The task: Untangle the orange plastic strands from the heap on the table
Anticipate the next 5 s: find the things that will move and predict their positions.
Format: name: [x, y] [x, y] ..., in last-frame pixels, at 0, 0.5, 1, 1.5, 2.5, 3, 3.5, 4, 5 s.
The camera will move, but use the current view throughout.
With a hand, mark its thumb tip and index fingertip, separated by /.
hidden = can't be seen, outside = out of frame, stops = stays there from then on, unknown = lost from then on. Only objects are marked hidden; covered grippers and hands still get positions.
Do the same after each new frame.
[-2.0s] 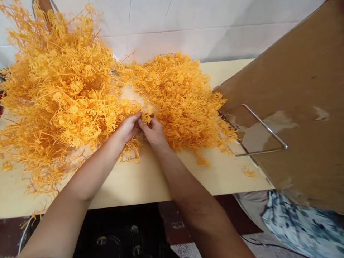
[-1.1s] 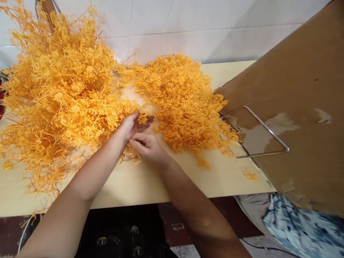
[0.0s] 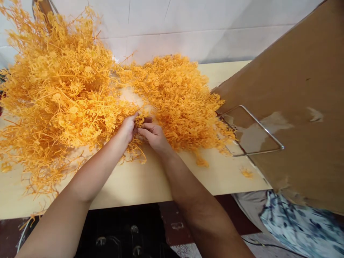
right hand: [137, 130]/[143, 137] [186, 110]/[185, 113] [150, 120]/[154, 119] [138, 129]/[148, 137] [142, 128]/[145, 124] [140, 120]/[144, 125] [142, 115]/[145, 125] [134, 129]/[142, 135] unknown

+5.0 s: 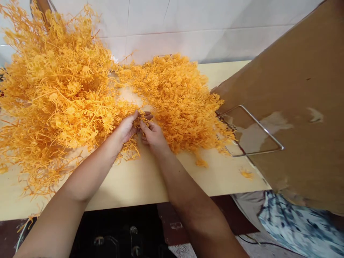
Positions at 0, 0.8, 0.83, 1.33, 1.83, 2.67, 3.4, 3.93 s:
large tangled heap of orange plastic strands: [63, 100] [61, 100] [60, 99] [62, 102] [63, 100] [60, 109] [60, 109] [71, 103]
small orange plastic sprig: [141, 120] [133, 151] [139, 143] hidden hidden hidden hidden hidden
left hand: [138, 112]/[149, 113] [131, 111]/[140, 111] [131, 110]/[141, 111] [139, 112]/[152, 112] [138, 114]/[141, 120] [144, 116]/[148, 120] unknown

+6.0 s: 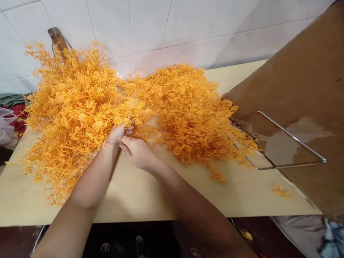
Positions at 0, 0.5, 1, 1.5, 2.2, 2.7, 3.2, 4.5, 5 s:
left hand: [132, 119]/[130, 120] [130, 123]/[127, 120] [132, 119]/[138, 117] [139, 121]/[141, 119] [138, 122]/[140, 117] unknown
right hand: [122, 145]/[121, 147] [118, 158]/[126, 165] unknown

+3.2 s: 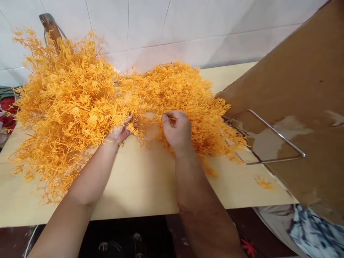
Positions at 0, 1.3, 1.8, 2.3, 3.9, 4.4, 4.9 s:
left hand: [132, 117]/[134, 115] [136, 123]/[138, 116] [135, 123]/[143, 114] [132, 113]/[142, 112] [130, 117]/[136, 115] [129, 115]/[137, 114] [135, 111]/[141, 119]
right hand: [164, 116]/[164, 119] [142, 122]/[142, 121] [136, 130]/[136, 121] [136, 129]/[138, 132] [139, 137]/[144, 137] [142, 137]/[142, 136] [170, 137]/[170, 137]

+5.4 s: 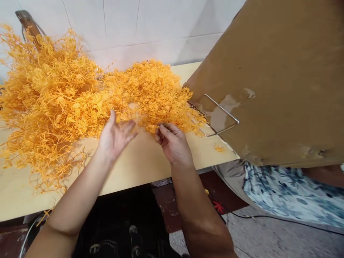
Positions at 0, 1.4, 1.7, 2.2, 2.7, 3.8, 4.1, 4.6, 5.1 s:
large tangled heap of orange plastic strands: [53, 104] [53, 104] [53, 104] [54, 104] [56, 100] [58, 103] [59, 102] [60, 102] [66, 99]
small orange plastic sprig: hidden hidden hidden hidden [117, 127] [119, 132] [117, 130] [120, 135] [120, 139]
left hand: [115, 111]/[129, 114] [168, 147]/[160, 142] [145, 142]/[148, 144] [117, 127]/[113, 126] [124, 128]/[120, 129] [120, 137]/[120, 132] [118, 123]/[119, 130] [124, 131]/[119, 136] [130, 140]/[124, 147]
right hand: [159, 126]/[159, 127] [178, 159]/[173, 156] [143, 139]/[138, 138] [120, 126]/[118, 124] [119, 124]/[121, 127] [121, 118]/[126, 127] [117, 124]/[124, 131] [121, 122]/[124, 128] [121, 118]/[125, 124]

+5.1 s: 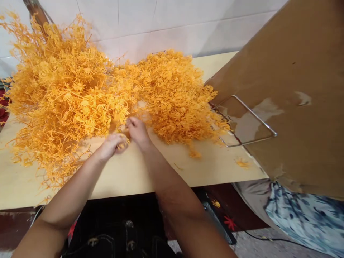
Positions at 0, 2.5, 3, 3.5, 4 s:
large tangled heap of orange plastic strands: [66, 99] [60, 107] [53, 114] [34, 132] [21, 126]
left hand: [134, 145]/[127, 152] [128, 110]/[128, 93] [97, 142]/[98, 128] [106, 168]/[109, 155] [109, 177]/[110, 158]
right hand: [127, 118]/[131, 125] [116, 130]/[116, 131] [116, 135]/[117, 127] [116, 146]/[115, 141] [116, 143]/[115, 142]

